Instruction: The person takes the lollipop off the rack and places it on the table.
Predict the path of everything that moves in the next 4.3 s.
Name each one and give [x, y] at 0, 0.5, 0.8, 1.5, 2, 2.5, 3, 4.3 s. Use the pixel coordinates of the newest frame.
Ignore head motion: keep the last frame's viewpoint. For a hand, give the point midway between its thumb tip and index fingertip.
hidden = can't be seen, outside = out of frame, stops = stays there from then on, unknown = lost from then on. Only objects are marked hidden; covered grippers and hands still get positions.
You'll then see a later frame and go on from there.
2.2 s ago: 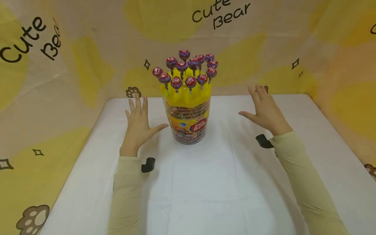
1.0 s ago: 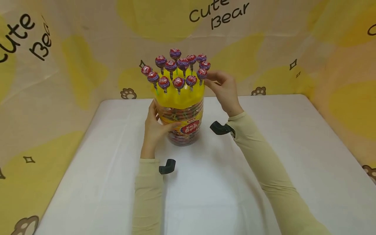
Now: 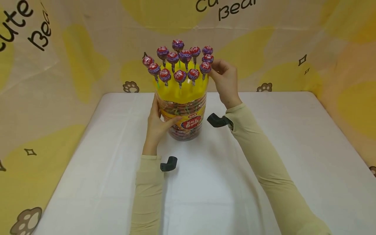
purple lollipop with green stick: [207, 52] [215, 49] [222, 54] [230, 80] [220, 105] [215, 116] [214, 119] [212, 120]
right hand: [204, 65] [208, 61] [213, 65] [220, 90] [216, 113] [213, 123] stops

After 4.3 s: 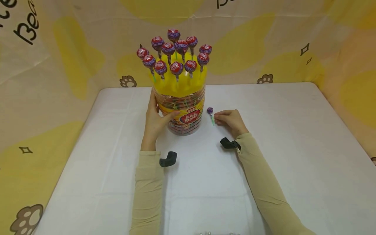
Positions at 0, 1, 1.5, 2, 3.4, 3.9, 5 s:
purple lollipop with yellow stick: [206, 50] [206, 50] [206, 50] [206, 50] [209, 49] [213, 50] [222, 75]
right hand: [213, 116] [213, 98] [208, 74] [203, 65] [203, 59] [207, 58] [217, 81]

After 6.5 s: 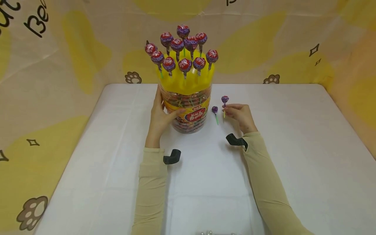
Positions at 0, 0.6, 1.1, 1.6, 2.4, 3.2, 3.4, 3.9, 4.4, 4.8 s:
purple lollipop with yellow stick: [225, 104] [223, 109] [223, 110] [223, 111] [222, 112] stops
right hand: [223, 108] [221, 113] [222, 114] [222, 114] [222, 115] [222, 116] [222, 115] [222, 107] [224, 96] [222, 89]

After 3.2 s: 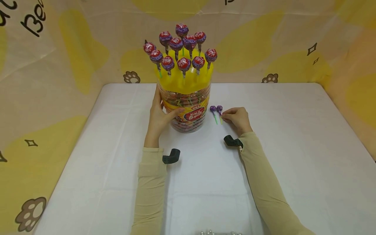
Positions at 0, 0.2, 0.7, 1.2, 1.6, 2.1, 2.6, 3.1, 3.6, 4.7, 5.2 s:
right hand: [221, 115] [221, 114] [220, 106] [223, 95] [221, 88] [215, 77] [209, 69] [206, 68] [205, 68] [206, 62] [211, 64]

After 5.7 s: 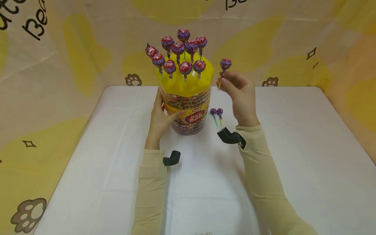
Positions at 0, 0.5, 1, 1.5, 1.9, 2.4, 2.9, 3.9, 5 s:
purple lollipop with yellow stick: [224, 69] [231, 81] [235, 85] [232, 93] [229, 101] [228, 108] [227, 112] stops
right hand: [219, 77] [226, 87] [231, 92] [228, 97] [226, 106] [227, 112] [226, 115] stops

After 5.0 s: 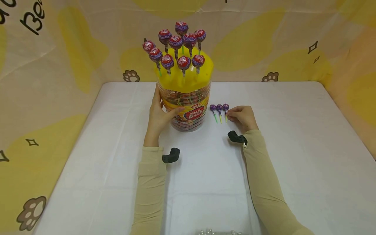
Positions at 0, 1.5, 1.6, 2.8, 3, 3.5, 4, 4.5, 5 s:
right hand: [226, 112] [228, 96] [229, 94] [208, 80] [206, 78] [203, 73] [197, 72] stops

